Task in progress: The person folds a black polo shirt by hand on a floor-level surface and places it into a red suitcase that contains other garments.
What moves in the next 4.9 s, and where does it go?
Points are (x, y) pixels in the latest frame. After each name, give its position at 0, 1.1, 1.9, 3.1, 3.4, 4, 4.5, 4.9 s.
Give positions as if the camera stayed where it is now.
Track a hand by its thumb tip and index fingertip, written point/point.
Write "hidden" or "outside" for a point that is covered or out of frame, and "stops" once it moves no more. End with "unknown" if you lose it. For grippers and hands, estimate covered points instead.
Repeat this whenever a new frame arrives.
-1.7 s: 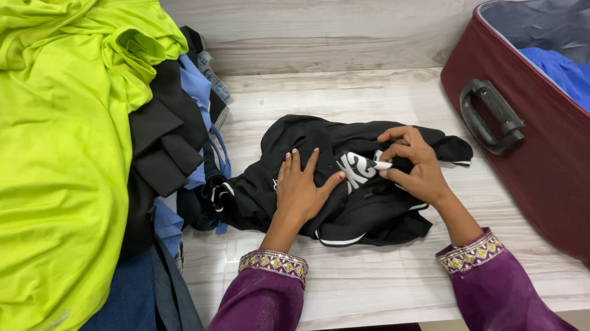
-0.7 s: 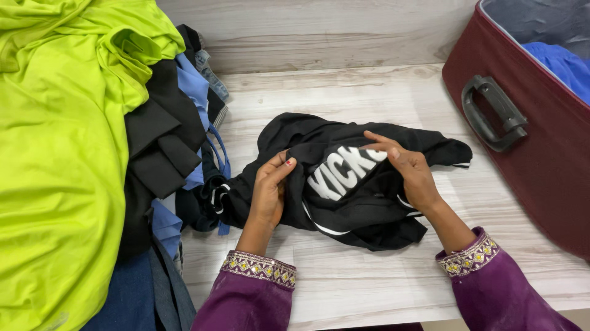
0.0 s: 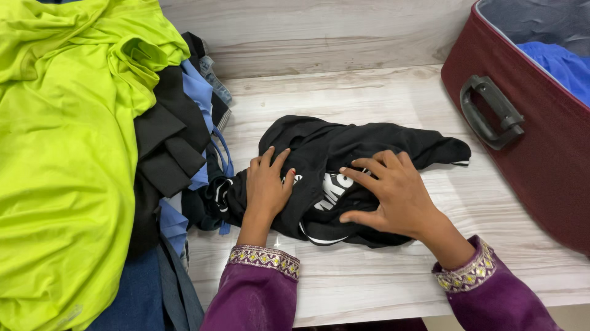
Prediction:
black polo shirt: (336, 179) (335, 210) (372, 222) (336, 152) (336, 158) (330, 121) (334, 115) (352, 117)
left hand: (293, 170)/(288, 148) (271, 168)/(250, 138) (263, 215)/(253, 207) (276, 158)/(275, 156) (288, 237)/(280, 202) (254, 163)/(253, 145) (242, 138)/(236, 140) (193, 107)/(189, 82)
right hand: (342, 220)/(344, 172) (360, 203)/(380, 166) (477, 136)/(484, 126) (396, 151)/(393, 141) (408, 206)/(396, 186) (381, 172)/(379, 142) (431, 121)/(432, 115) (526, 86)/(520, 62)

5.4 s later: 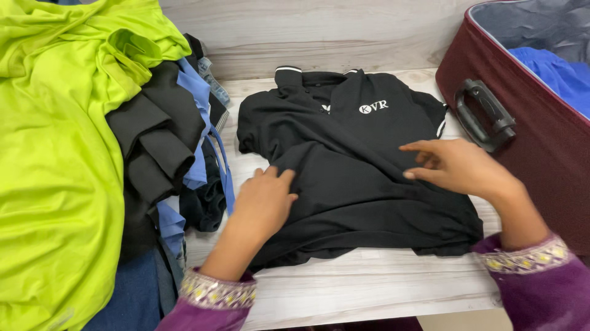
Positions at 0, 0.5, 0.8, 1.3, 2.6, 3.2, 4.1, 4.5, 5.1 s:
black polo shirt: (350, 170) (341, 165) (351, 209) (355, 225) stops
left hand: (294, 200)/(288, 178) (316, 200)/(302, 170) (307, 256)/(291, 240) (336, 179)/(323, 173) (292, 143)/(284, 137) (280, 134)/(276, 131) (263, 142)/(253, 131) (340, 136)/(347, 154) (309, 128)/(304, 129)
right hand: (409, 178)/(407, 150) (367, 186)/(371, 158) (389, 227)/(404, 214) (336, 167)/(358, 165) (368, 136)/(374, 118) (398, 115)/(398, 112) (377, 139)/(374, 138) (368, 148)/(364, 147) (345, 177)/(350, 149)

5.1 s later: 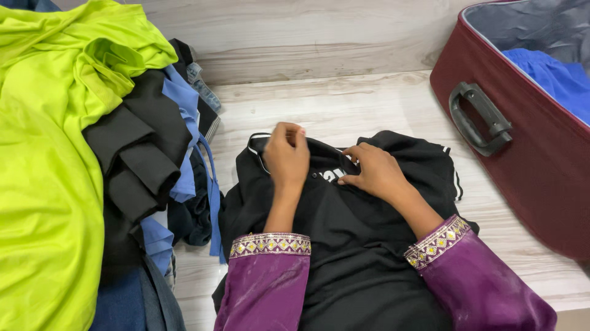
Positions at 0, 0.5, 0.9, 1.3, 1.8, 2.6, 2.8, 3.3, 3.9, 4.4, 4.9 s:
left hand: (302, 132)/(296, 132) (252, 145)/(249, 142) (263, 131)/(268, 131) (265, 118)/(252, 97) (291, 148)/(283, 135) (332, 186)/(321, 156) (321, 159)/(315, 157) (325, 163)/(318, 161) (321, 158)/(321, 160) stops
right hand: (339, 183)/(345, 153) (378, 149)/(382, 150) (420, 117)/(423, 121) (413, 112)/(422, 90) (346, 154)/(350, 142) (334, 166)/(356, 169) (330, 163)/(352, 161) (341, 159)/(347, 157) (333, 158)/(334, 155) (330, 163)/(330, 156) (329, 163)/(329, 155)

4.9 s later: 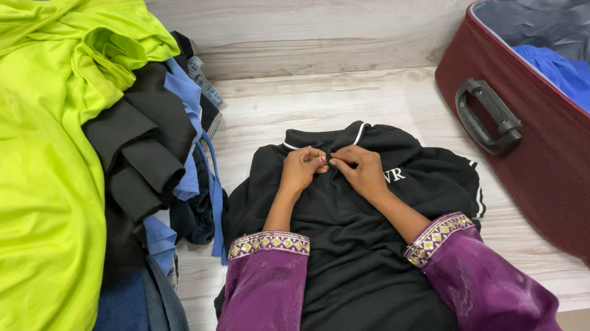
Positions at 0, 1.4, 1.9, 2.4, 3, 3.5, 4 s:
left hand: (324, 158)/(326, 156) (320, 161)/(309, 152) (323, 164)/(312, 153) (328, 162)/(324, 148) (309, 159)/(310, 135) (312, 159)/(311, 155) (310, 162)/(313, 161)
right hand: (333, 162)/(333, 153) (331, 166)/(331, 158) (330, 168)/(333, 161) (332, 164)/(337, 154) (342, 157)/(341, 145) (325, 185)/(338, 151) (329, 164)/(337, 158)

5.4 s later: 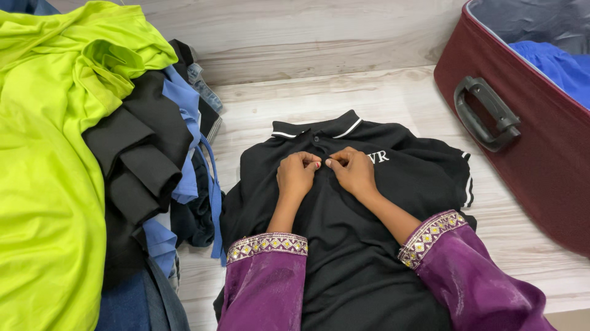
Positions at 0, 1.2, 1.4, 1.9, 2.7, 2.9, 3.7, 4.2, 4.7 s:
black polo shirt: (348, 228) (348, 228) (349, 228) (349, 228) (345, 232) (344, 234) (424, 82) (346, 162) (336, 147)
left hand: (318, 164)/(316, 162) (321, 165)/(309, 155) (316, 165)/(307, 154) (317, 164)/(307, 154) (244, 169)/(233, 171) (263, 194)/(244, 188) outside (294, 168)/(276, 147) (251, 179)/(260, 162)
right hand: (328, 161)/(333, 158) (324, 168)/(321, 160) (323, 172)/(320, 162) (326, 170)/(325, 165) (394, 157)/(408, 135) (394, 167)/(399, 151) outside (383, 229)/(369, 205) (361, 194)/(360, 173)

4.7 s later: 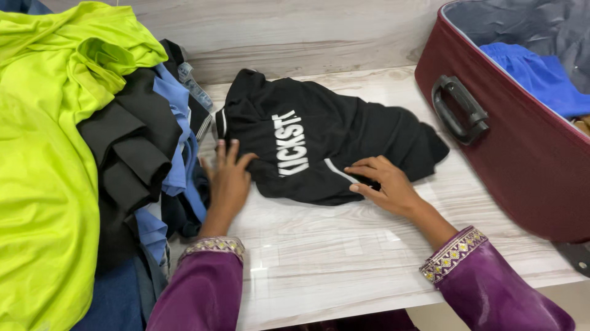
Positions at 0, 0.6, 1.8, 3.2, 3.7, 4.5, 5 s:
black polo shirt: (327, 143) (318, 141) (333, 174) (330, 177) (334, 176) (315, 185) (318, 185)
pile of mixed clothes: (88, 164) (88, 164) (88, 164) (93, 145) (86, 161) stops
left hand: (246, 174)/(254, 158) (246, 188)/(249, 171) (278, 169)/(269, 143) (175, 162)/(139, 119) (225, 165)/(216, 150) (200, 186)/(199, 186) (233, 116)/(201, 109)
right hand: (351, 186)/(350, 166) (407, 181)/(417, 155) (397, 160)/(410, 132) (425, 135)/(429, 120) (433, 133)/(442, 120) (430, 130)/(429, 121) (393, 109)/(403, 105)

